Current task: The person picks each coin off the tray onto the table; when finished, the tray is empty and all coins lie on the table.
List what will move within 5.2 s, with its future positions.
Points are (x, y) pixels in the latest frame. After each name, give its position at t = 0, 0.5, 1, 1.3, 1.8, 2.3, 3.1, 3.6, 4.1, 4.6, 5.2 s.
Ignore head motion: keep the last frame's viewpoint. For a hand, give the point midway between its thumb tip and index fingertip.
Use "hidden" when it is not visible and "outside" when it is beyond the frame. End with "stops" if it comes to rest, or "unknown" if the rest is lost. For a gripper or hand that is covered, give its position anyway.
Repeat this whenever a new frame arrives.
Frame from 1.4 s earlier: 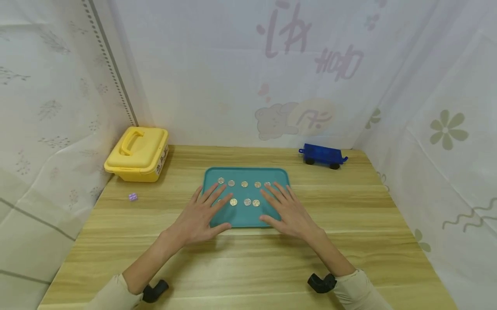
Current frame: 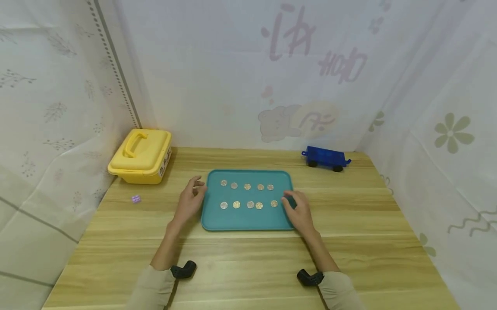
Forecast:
silver coin: (274, 203) (274, 203) (273, 204) (274, 204) (274, 202) (274, 201) hidden hidden hidden hidden (303, 185)
right hand: (278, 197) (271, 203) (268, 205) (269, 205) (268, 204) (267, 201) (298, 186) (299, 184) (299, 185) (301, 184) (298, 187)

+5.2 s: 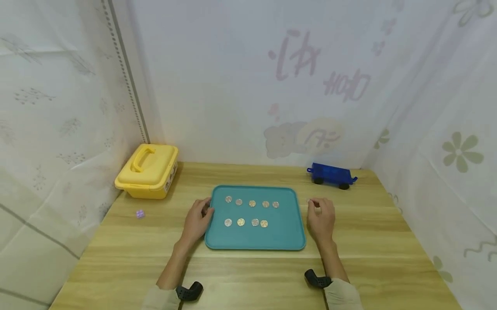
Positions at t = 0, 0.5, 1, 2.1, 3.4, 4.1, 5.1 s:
right hand: (304, 202) (262, 223) (257, 227) (255, 225) (295, 205) (319, 201) (318, 200)

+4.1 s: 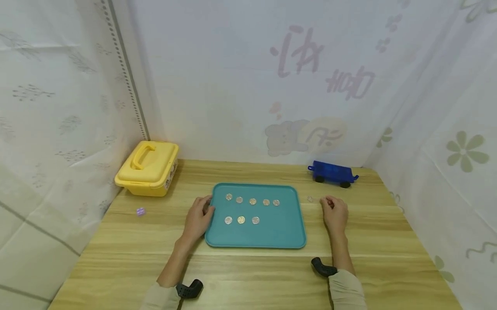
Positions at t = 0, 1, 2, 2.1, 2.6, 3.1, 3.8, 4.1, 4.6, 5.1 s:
right hand: (320, 199) (319, 199) (313, 200) (309, 200) (293, 201) (260, 215) (248, 224) stops

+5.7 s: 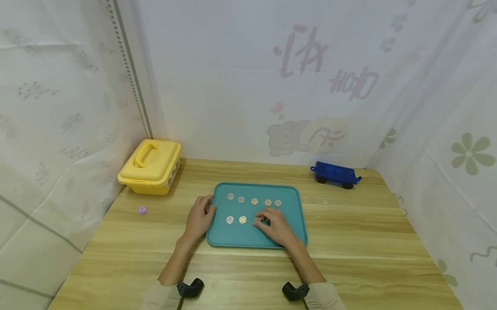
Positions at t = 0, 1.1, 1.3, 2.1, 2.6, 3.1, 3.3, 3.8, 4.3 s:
silver coin: (258, 219) hidden hidden hidden hidden (337, 203) stops
right hand: (248, 222) (303, 199) (318, 200) (333, 205) (332, 206) (335, 203) (336, 203) (325, 202) (297, 199)

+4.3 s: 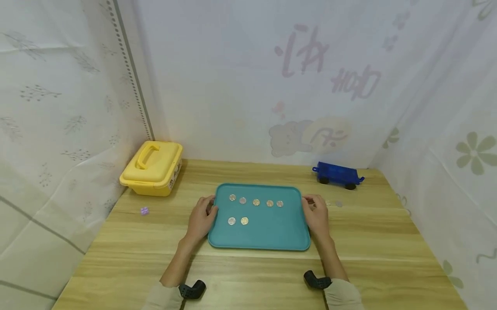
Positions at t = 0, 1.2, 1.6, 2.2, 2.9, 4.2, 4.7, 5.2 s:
right hand: (299, 200) (233, 222) (236, 223) (239, 223) (233, 222) (232, 224) (232, 223) (240, 217)

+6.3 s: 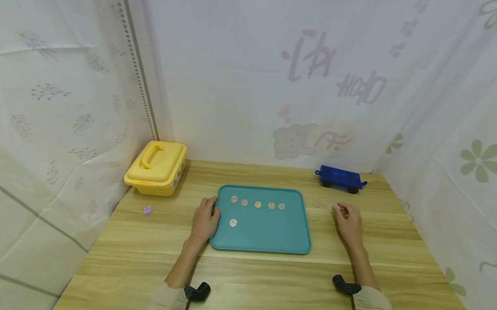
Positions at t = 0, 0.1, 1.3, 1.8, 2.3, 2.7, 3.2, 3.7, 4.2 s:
right hand: (332, 206) (344, 208) (350, 209) (352, 210) (353, 210) (354, 210) (355, 208) (308, 203) (255, 210)

